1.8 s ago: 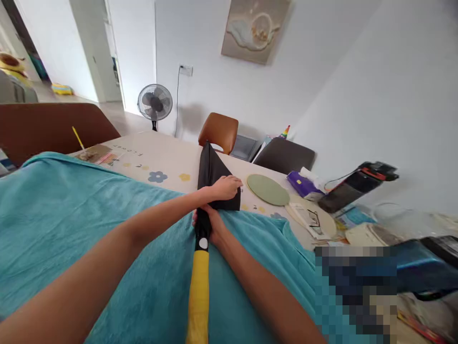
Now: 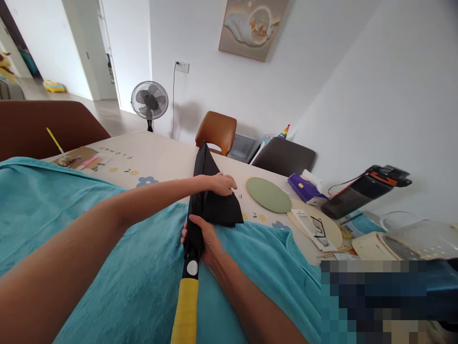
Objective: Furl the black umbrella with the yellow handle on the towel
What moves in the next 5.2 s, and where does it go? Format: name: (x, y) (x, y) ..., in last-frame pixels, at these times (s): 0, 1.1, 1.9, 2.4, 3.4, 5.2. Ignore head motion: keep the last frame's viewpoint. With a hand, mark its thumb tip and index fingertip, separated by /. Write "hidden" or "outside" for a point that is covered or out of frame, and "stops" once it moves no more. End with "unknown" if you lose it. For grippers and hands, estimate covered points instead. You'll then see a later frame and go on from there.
left hand: (230, 192)/(236, 193) (226, 186)/(233, 191) (198, 185)/(207, 189) (180, 179)/(179, 180) (151, 184)/(157, 187) (195, 190)/(195, 194)

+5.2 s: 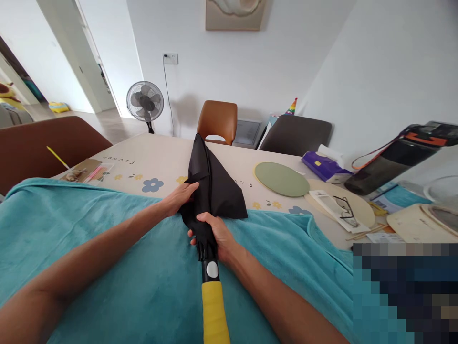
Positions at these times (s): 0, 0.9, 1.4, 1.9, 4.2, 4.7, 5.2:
left hand: (200, 186)/(200, 190) (209, 185)/(216, 191) stops
right hand: (197, 217)/(194, 223) (197, 212)/(192, 222) (238, 186)/(237, 187) (253, 175)/(244, 176) (200, 211)/(187, 228) (194, 221)/(190, 231) (200, 213)/(202, 221)

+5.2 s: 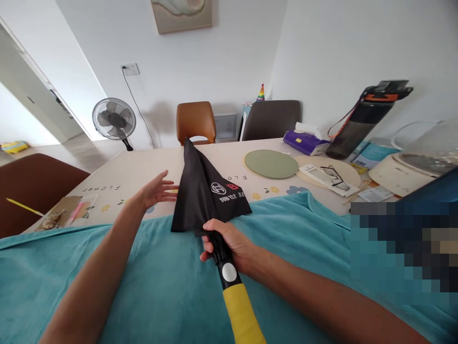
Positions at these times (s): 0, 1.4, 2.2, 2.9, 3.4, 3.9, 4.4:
black umbrella with yellow handle: (208, 213) (207, 211) (204, 217) (205, 221) (205, 220) (203, 223) (202, 223)
right hand: (205, 224)/(209, 232) (202, 224)/(199, 233) (197, 232)/(200, 238) (197, 234)/(200, 241) (200, 228)/(203, 237) (195, 236)/(196, 237) (198, 233)/(194, 241)

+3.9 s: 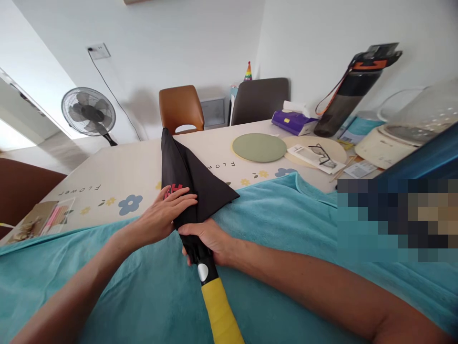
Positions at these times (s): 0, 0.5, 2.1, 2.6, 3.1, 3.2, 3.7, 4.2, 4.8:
black umbrella with yellow handle: (188, 216) (187, 216) (196, 189) (193, 192) (196, 201) (195, 205) (192, 208) (188, 212) (194, 210)
left hand: (173, 214)/(196, 203) (189, 209)/(194, 203) (153, 201)/(154, 188) unknown
right hand: (179, 230)/(181, 231) (182, 227)/(178, 236) (195, 193)/(192, 205) (193, 196)/(180, 221) (188, 210)/(191, 223) (186, 217)/(191, 227) (182, 220)/(187, 231) (176, 228)/(183, 227) (184, 228)/(183, 228)

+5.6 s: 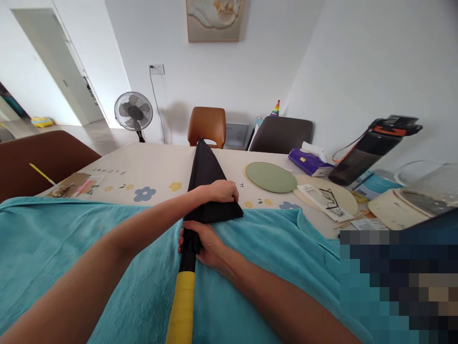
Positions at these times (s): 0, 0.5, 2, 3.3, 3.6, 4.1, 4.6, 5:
black umbrella with yellow handle: (196, 215) (194, 214) (194, 212) (209, 196) (208, 197) (203, 205) stops
left hand: (231, 199)/(239, 203) (226, 184)/(234, 186) (146, 182)/(149, 179) (212, 215)/(214, 210) (198, 192)/(196, 198) (212, 180)/(219, 178) (231, 190)/(243, 192) (216, 177)/(211, 161)
right hand: (183, 224)/(184, 226) (183, 222)/(183, 226) (186, 219)/(185, 228) (197, 202)/(196, 207) (199, 203)/(199, 208) (193, 210)/(191, 221) (195, 209)/(193, 217) (193, 212)/(192, 220)

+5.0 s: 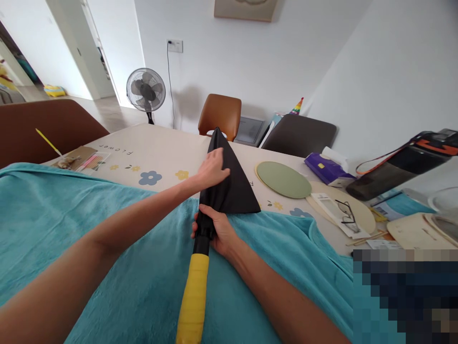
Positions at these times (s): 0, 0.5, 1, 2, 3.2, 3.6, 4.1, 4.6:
black umbrella with yellow handle: (209, 201) (207, 205) (211, 202) (210, 200) (208, 201) (209, 201) (215, 197) (220, 195)
left hand: (228, 171)/(225, 154) (221, 181)/(217, 183) (220, 176)/(220, 182) (224, 163)/(234, 167) (190, 182)/(196, 184) (198, 195)/(202, 195) unknown
right hand: (200, 206)/(198, 214) (192, 211)/(197, 216) (198, 209)/(198, 210) (197, 207)/(199, 213) (201, 209)/(196, 214) (201, 210)/(191, 209) (205, 205)/(197, 209) (209, 202)/(209, 206)

